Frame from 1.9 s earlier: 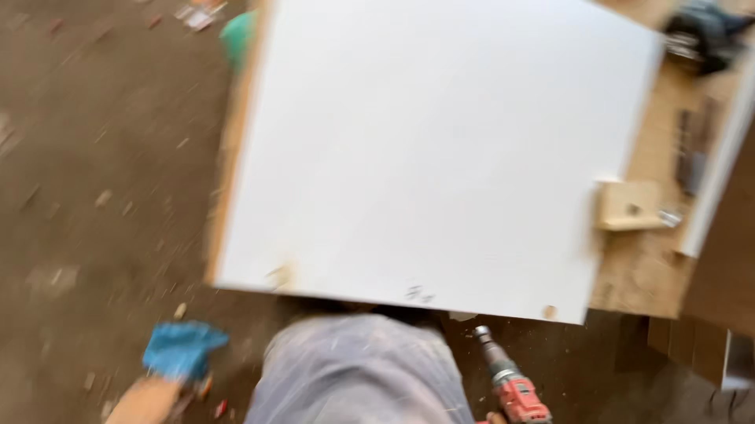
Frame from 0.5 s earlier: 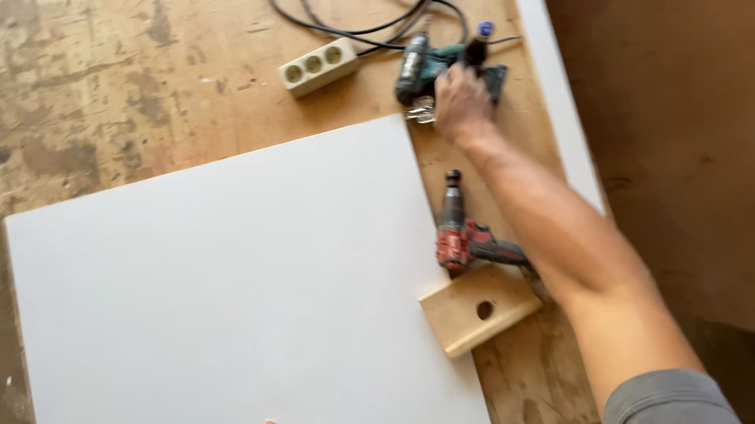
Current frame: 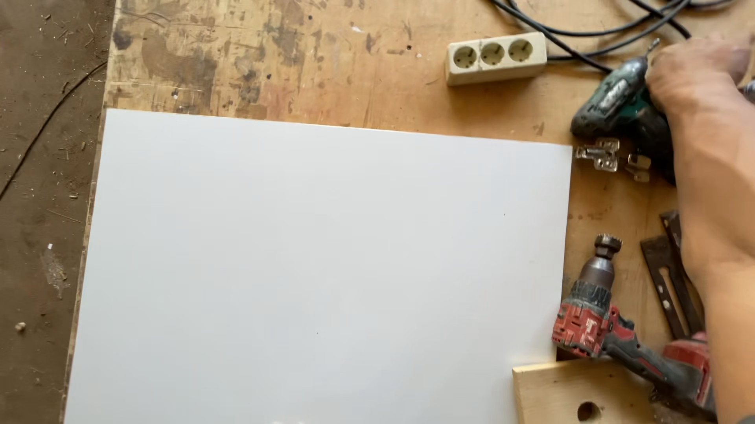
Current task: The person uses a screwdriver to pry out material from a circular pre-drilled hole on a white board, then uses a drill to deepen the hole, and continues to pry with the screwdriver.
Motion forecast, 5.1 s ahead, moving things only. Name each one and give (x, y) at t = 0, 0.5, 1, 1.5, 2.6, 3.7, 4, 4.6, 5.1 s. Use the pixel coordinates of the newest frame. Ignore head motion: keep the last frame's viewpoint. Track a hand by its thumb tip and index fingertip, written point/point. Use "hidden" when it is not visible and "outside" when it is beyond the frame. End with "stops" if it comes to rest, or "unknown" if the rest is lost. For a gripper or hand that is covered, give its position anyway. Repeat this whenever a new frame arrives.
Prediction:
green-handled screwdriver: hidden (721, 174) outside outside outside outside outside outside outside
right hand: (672, 59)/(673, 64) (681, 207)/(695, 169) outside outside outside outside outside outside outside

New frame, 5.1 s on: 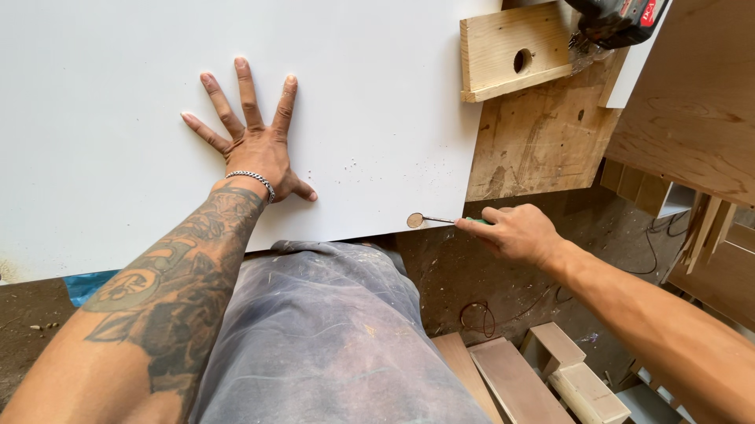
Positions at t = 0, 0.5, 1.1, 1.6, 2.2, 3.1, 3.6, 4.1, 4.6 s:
green-handled screwdriver: (466, 221) (459, 218) (451, 234) (444, 236) (455, 201) (455, 201) (440, 221) (459, 205) (432, 226)
right hand: (484, 234)/(458, 223) (474, 226)/(459, 212) (478, 251)/(446, 230) (454, 248)/(437, 232) (467, 201)/(445, 195) (469, 200)/(444, 196) (458, 228)/(457, 241) (470, 210)/(446, 201) (450, 227)/(457, 247)

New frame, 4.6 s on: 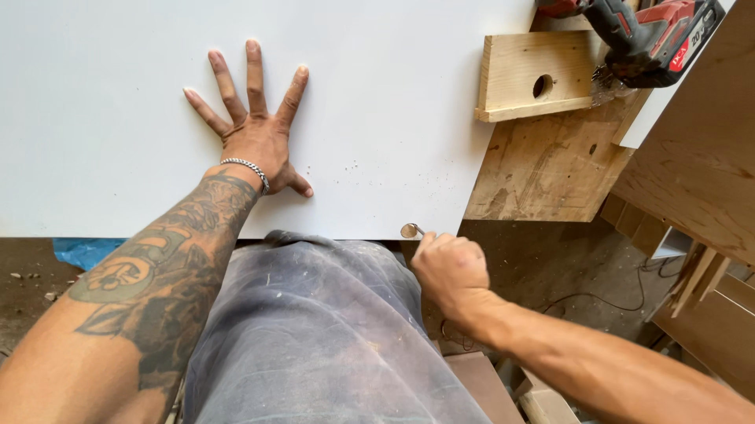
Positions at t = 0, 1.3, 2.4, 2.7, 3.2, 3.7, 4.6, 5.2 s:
green-handled screwdriver: (426, 237) (449, 213) (448, 235) (451, 264) (405, 289) (405, 279) (406, 261) (420, 272)
left hand: (311, 200)/(307, 68) (311, 196)/(302, 64) (308, 195)/(293, 58) (376, 232)/(393, 213) (399, 223)/(390, 218) (380, 160)/(395, 114) (357, 147)/(362, 83) (358, 150)/(365, 88)
right hand: (443, 241)/(448, 262) (459, 223)/(446, 209) (443, 244)/(457, 233) (448, 271)/(450, 259) (402, 293)/(403, 282) (407, 287)/(403, 267) (409, 270)/(399, 260) (429, 266)/(408, 261)

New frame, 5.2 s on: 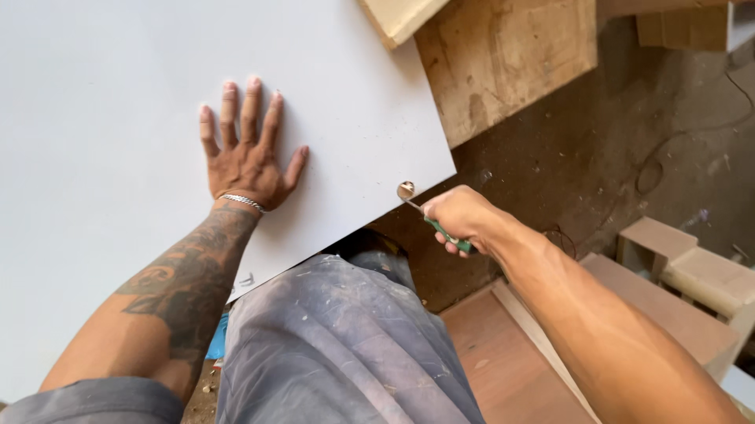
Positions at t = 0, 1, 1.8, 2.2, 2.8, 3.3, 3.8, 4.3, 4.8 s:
green-handled screwdriver: (432, 220) (393, 234) (390, 233) (391, 226) (445, 235) (437, 237) (436, 218) (421, 209) (390, 225)
right hand: (434, 210)/(417, 217) (388, 242)/(398, 226) (384, 235)/(382, 231) (396, 218)/(387, 220) (452, 191)/(454, 190) (433, 249)/(426, 226) (438, 227)/(420, 208) (425, 214)/(411, 203) (386, 222)/(398, 217)

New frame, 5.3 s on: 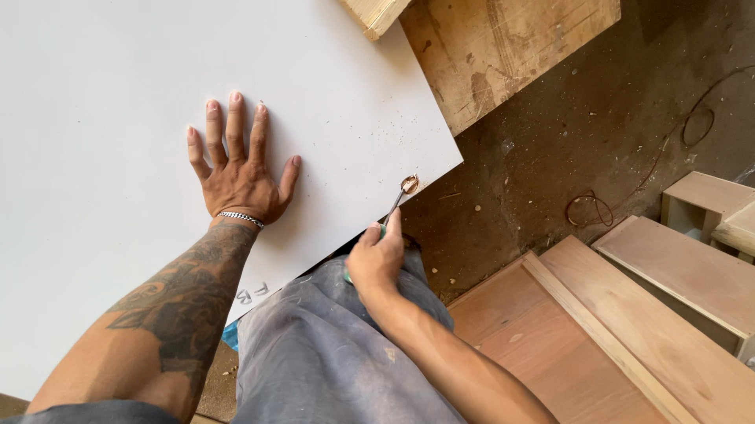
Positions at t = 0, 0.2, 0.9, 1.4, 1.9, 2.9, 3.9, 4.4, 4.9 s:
red cordless drill: hidden hidden hidden outside (562, 153) (483, 223) (481, 212) (487, 212) (496, 197)
green-handled screwdriver: (382, 231) (409, 223) (382, 111) (376, 87) stops
left hand: (297, 159)/(263, 108) (297, 158)/(260, 107) (286, 150)/(259, 104) (297, 154)/(270, 108) (291, 152)/(260, 102) (296, 151)/(263, 101) (296, 153)/(263, 105) (298, 149)/(266, 102) (296, 147)/(264, 99)
right hand: (377, 225)/(400, 207) (410, 216)/(422, 198) (406, 115)/(398, 83) outside (532, 193)/(530, 175) (488, 242)/(498, 242) (497, 234)/(491, 225) (493, 227)/(492, 216) (493, 207)/(508, 196)

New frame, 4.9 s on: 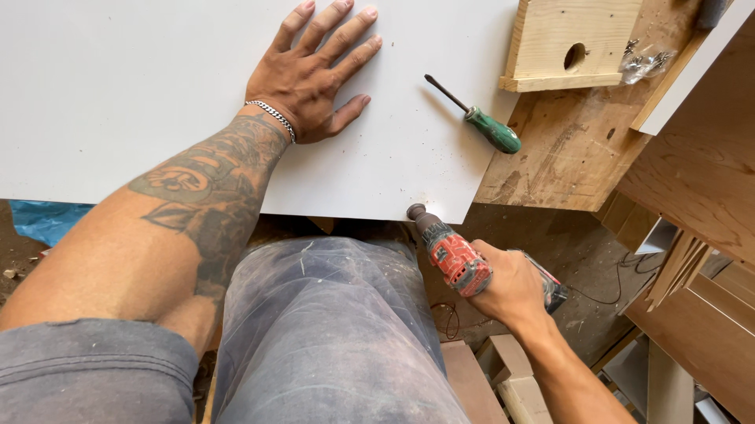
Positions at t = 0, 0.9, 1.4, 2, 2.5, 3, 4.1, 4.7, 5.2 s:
red cordless drill: (470, 269) (477, 269) (478, 258) (474, 268) (482, 262) (484, 247) (479, 258) stops
right hand: (463, 275)/(478, 274) (470, 270)/(475, 264) (468, 252)/(477, 247) (465, 267)/(476, 263) (474, 256)/(479, 254) (478, 245)/(480, 239) (474, 254)/(478, 253) (471, 253)/(479, 252) (478, 252)/(484, 252)

